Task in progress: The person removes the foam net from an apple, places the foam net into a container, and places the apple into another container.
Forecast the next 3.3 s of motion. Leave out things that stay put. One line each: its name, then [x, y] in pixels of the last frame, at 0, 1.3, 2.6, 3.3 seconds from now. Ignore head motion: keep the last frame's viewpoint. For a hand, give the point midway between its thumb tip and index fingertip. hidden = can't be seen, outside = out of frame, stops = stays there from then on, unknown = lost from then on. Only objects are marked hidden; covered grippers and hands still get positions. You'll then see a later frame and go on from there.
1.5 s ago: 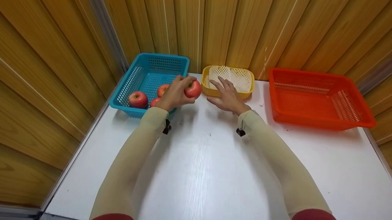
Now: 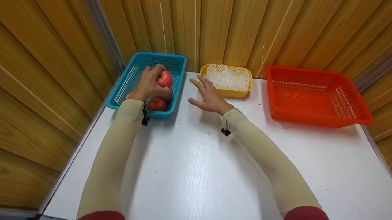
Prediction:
red apple: [164, 79] [149, 79] [149, 82] hidden
left hand: [172, 84] [156, 81] [155, 82] unknown

